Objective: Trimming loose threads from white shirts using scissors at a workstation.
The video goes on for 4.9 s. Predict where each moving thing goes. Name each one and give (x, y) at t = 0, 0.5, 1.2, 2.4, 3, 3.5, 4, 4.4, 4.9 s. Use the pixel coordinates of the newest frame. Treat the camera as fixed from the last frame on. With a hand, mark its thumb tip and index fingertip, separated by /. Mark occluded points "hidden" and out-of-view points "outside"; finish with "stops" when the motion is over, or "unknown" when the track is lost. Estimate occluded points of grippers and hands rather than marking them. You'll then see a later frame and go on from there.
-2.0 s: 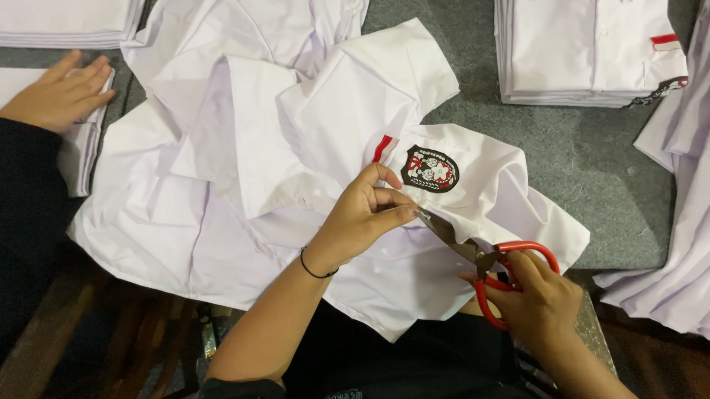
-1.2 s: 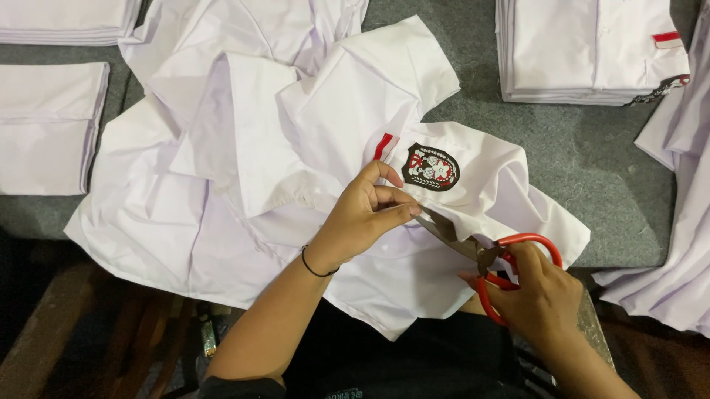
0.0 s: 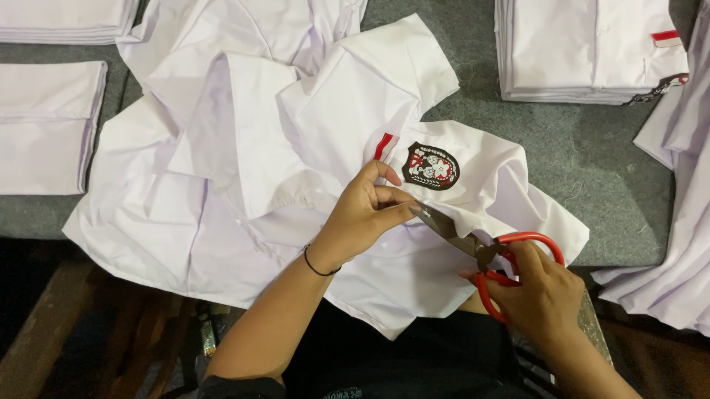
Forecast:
red-handled scissors: (484, 253) (483, 251) (482, 249) (549, 206) (538, 198) (542, 212) (525, 250) (519, 257) (502, 273)
left hand: (414, 207)/(398, 189) (415, 208)/(399, 189) (416, 207)/(399, 187) (424, 235)/(430, 207) (416, 245)/(443, 212) (410, 228)/(420, 242) (392, 231)/(393, 251) (380, 235)/(371, 263) (405, 254)/(393, 260)
right hand: (464, 274)/(510, 253) (462, 269)/(509, 256) (462, 264)/(506, 255) (487, 232)/(530, 204) (487, 224)/(521, 201) (492, 241)/(523, 215) (482, 275)/(510, 243) (482, 279)/(508, 250) (473, 287)/(499, 266)

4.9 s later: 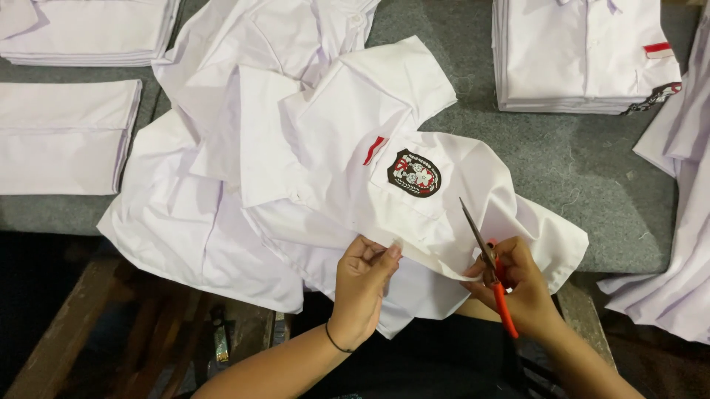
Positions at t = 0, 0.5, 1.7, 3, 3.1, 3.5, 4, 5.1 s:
red-handled scissors: (493, 272) (490, 271) (508, 257) (490, 278) (487, 277) (477, 271) (504, 317) (480, 329)
white short-sleeved shirt with badge: (344, 185) (346, 185) (357, 188) (360, 192) (359, 191) (356, 191) (347, 192) (341, 194)
left hand: (396, 249)/(385, 255) (392, 246)/(394, 254) (384, 229)/(382, 211) (430, 265)/(428, 243) (429, 266)/(426, 243) (424, 266)/(420, 247) (407, 254)/(405, 233) (402, 251)/(398, 239)
right hand: (465, 285)/(490, 265) (466, 285)/(489, 265) (482, 264)/(499, 246) (463, 288)/(481, 268) (459, 285)/(478, 265) (454, 281)/(469, 262) (523, 346)/(491, 334) (510, 351)/(461, 350)

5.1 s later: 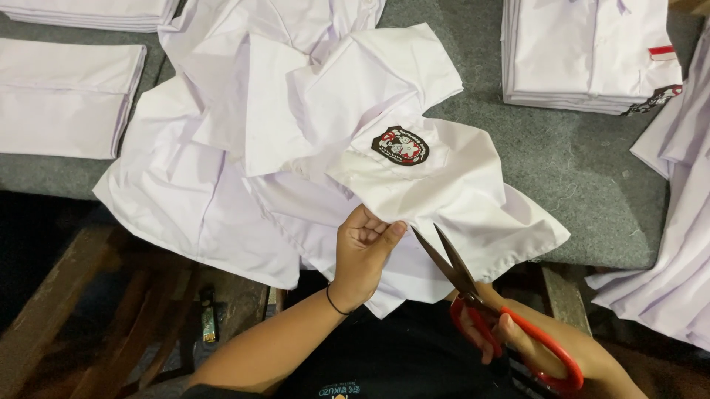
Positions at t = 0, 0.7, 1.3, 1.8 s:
red-handled scissors: (475, 299) (462, 298) (454, 291) (447, 292)
left hand: (402, 225)/(399, 213) (397, 217)/(389, 224) (394, 214)/(385, 223) (394, 215)/(395, 208)
right hand: (505, 316)/(455, 322) (473, 321)/(450, 306) (456, 316)/(439, 287) (456, 316)/(422, 282)

